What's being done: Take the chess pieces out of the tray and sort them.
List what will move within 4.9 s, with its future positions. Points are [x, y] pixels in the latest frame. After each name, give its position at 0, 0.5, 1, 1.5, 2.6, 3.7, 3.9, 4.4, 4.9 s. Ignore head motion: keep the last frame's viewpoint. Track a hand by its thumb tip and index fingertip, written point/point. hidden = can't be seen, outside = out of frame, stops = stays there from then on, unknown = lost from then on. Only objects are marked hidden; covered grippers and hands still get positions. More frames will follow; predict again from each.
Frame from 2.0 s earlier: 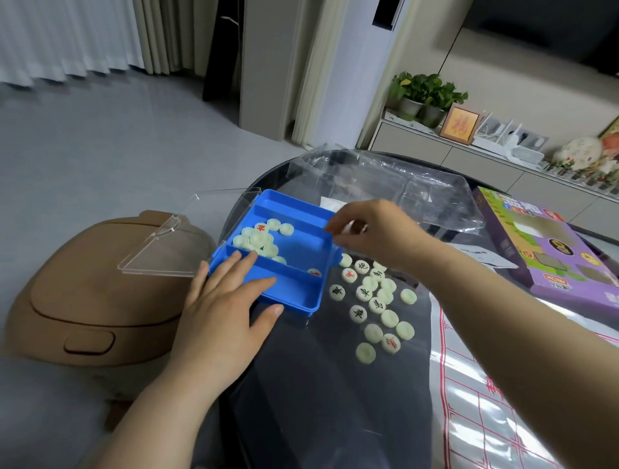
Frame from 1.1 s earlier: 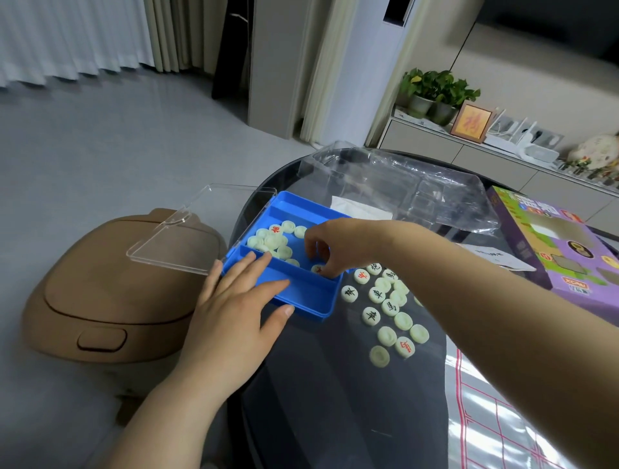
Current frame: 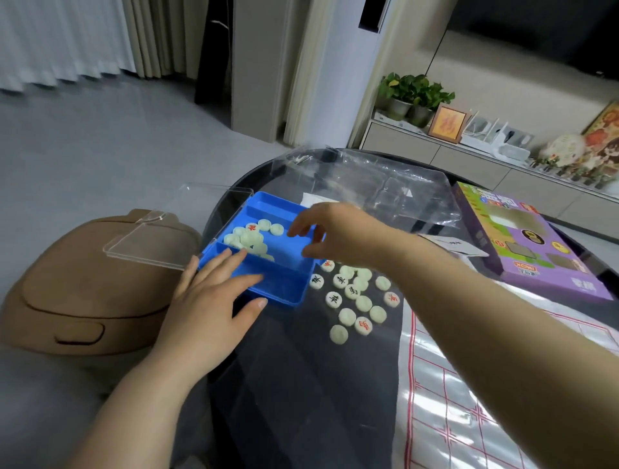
small bunch of pale chess pieces: [253, 242] [244, 239] [246, 241] [281, 234] [333, 301] hidden hidden hidden hidden
left hand: [271, 278]/[268, 248] [259, 287]/[251, 274] [260, 290]/[251, 287] [254, 290]/[249, 281] [249, 280]/[246, 269] [161, 245]/[158, 256] [148, 253]/[146, 251] [151, 243]/[146, 233] [149, 241]/[143, 228]
right hand: [300, 245]/[281, 230] [246, 250]/[232, 224] [247, 243]/[239, 236] [278, 236]/[277, 232] [315, 308]/[305, 282] [225, 234]/[225, 230] [220, 237]/[226, 221] [216, 239]/[220, 228] [217, 238]/[221, 229]

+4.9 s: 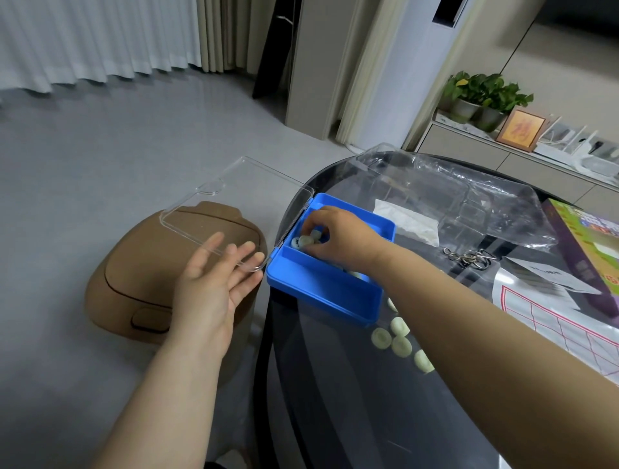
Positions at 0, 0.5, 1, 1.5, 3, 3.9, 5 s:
blue plastic tray with clear hinged lid: [332, 258] [330, 257] [326, 253] [323, 249] [321, 255] [320, 253] [319, 249]
small bunch of pale chess pieces: [306, 241] [306, 233] [335, 216] [390, 298] hidden hidden hidden
small bunch of pale chess pieces: hidden hidden hidden [340, 256] [302, 240] [387, 232] hidden
left hand: [233, 241]/[227, 226] [233, 241]/[223, 224] [229, 239]/[219, 221] [221, 241]/[206, 223] [223, 237]/[213, 217] [219, 237]/[206, 215] [216, 237]/[201, 215]
right hand: [294, 243]/[296, 233] [303, 230]/[300, 226] [322, 217]/[320, 212] [372, 304]/[361, 288] [297, 240]/[286, 235] [371, 228]/[371, 226] [400, 225]/[390, 214]

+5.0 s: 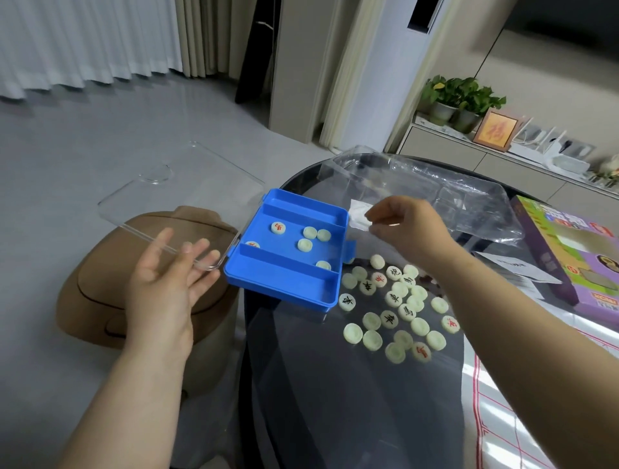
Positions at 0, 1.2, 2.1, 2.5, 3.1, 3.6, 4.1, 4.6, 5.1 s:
small bunch of pale chess pieces: [312, 237] [290, 234] [379, 247] [366, 246] [358, 255] hidden hidden hidden hidden
round chess piece with red character: [278, 228] [278, 228] [278, 228] [278, 228] [278, 228] [271, 234] [263, 243] [295, 262] [319, 251]
right hand: [370, 223]/[361, 212] [289, 246]/[283, 230] [371, 256]/[362, 250] [357, 252]/[349, 235] [358, 250]/[352, 247] [267, 235]/[253, 225] [259, 245]/[250, 241] [273, 248]/[256, 237] [304, 261]/[286, 255]

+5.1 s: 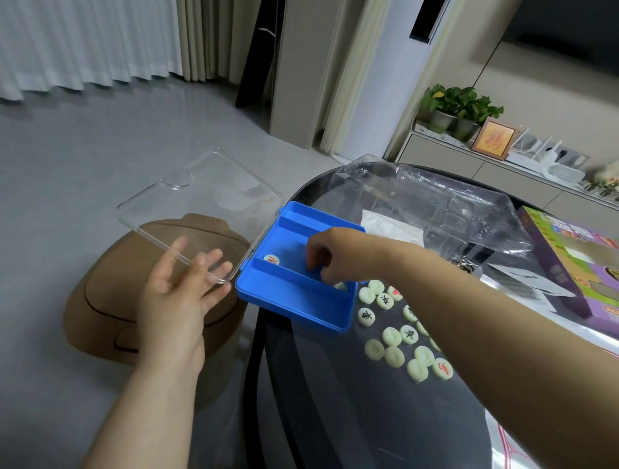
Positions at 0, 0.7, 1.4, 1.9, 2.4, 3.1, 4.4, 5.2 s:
blue plastic tray with clear hinged lid: [303, 266] [301, 263] [302, 264] [295, 261] [297, 261] [306, 276] [422, 198] [424, 197]
round chess piece with red character: [340, 264] [378, 246] hidden hidden hidden hidden hidden hidden
round pale chess piece: [340, 286] [340, 286] [371, 293] [394, 297] hidden hidden hidden hidden
round chess piece with red character: [272, 259] [272, 259] [272, 259] [272, 259] [272, 259] [284, 257] [453, 305] [450, 306]
left hand: [200, 249]/[185, 225] [195, 253]/[173, 228] [199, 252]/[179, 227] [186, 253]/[165, 228] [195, 252]/[174, 226] [234, 266]/[196, 231] [385, 183]/[362, 173] [386, 187]/[375, 198]
right hand: [322, 274]/[303, 267] [362, 260]/[350, 251] [334, 270]/[319, 266] [387, 300]/[372, 296] [303, 254]/[292, 243] [278, 254]/[279, 250] [439, 315]/[437, 295] [444, 314]/[441, 298]

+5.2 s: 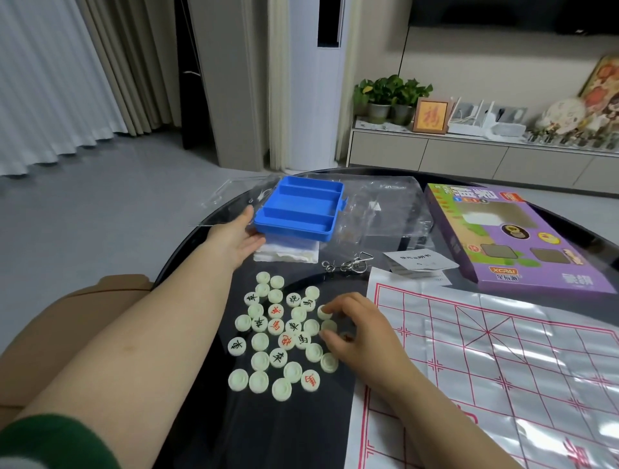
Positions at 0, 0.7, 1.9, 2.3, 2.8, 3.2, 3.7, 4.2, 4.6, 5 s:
round chess piece with red soldier character: [238, 380] [238, 380] [239, 405] [228, 392] [227, 412] outside outside stops
round chess piece with red soldier character: hidden hidden [330, 380] [300, 447] [300, 447] outside stops
round chess piece with red horse character: [310, 380] [310, 380] [310, 380] [310, 380] [310, 380] [310, 380] [310, 409] outside stops
round chess piece with red soldier character: [329, 363] [329, 363] [329, 363] [329, 363] [329, 363] [329, 363] [329, 363] [328, 364] [328, 377] [329, 390]
round chess piece with black character: [281, 389] [281, 389] [281, 389] [281, 389] [281, 389] [281, 389] [281, 389] [279, 396] [256, 403] [249, 429]
left hand: [258, 208]/[258, 219] [234, 353]/[246, 339] [241, 401]/[249, 355] [215, 379]/[229, 362] [239, 417]/[243, 363] outside [297, 391]/[294, 345] [289, 404]/[275, 408] [248, 385]/[264, 372] [240, 404]/[260, 388]
right hand: [318, 321]/[315, 305] [335, 324]/[328, 308] [322, 378]/[312, 357] [284, 444]/[276, 416] [286, 450]/[285, 403] outside/[281, 465] [301, 404]/[299, 380] [323, 361]/[325, 335] [327, 359]/[324, 349] [326, 374]/[315, 369]

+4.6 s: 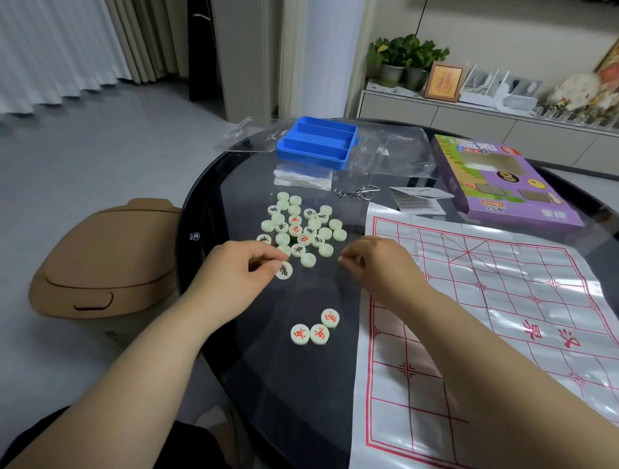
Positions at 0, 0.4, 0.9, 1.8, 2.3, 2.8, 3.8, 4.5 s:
round chess piece with red soldier character: [339, 267] [338, 276] [328, 282] [322, 307] stops
round chess piece with black character: [283, 271] [278, 287] [275, 293] [250, 210] stops
round chess piece with red advisor character: [281, 265] [281, 265] [281, 265] [281, 265] [277, 269] [256, 271] [285, 318] [284, 317]
round chess piece with black character: [308, 259] [308, 259] [308, 259] [308, 259] [308, 260] [332, 274] [326, 276] [249, 216]
left hand: [278, 257]/[290, 251] [271, 270]/[286, 263] [287, 286]/[287, 264] [259, 208]/[255, 202] [291, 263]/[285, 247] [252, 254]/[257, 248] [292, 325]/[309, 292] [237, 239]/[243, 229]
right hand: [340, 249]/[336, 248] [338, 260]/[328, 259] [319, 276]/[315, 267] [328, 270]/[321, 259] [303, 250]/[306, 245] [331, 260]/[322, 256] [318, 273]/[317, 261] [245, 214]/[246, 204]

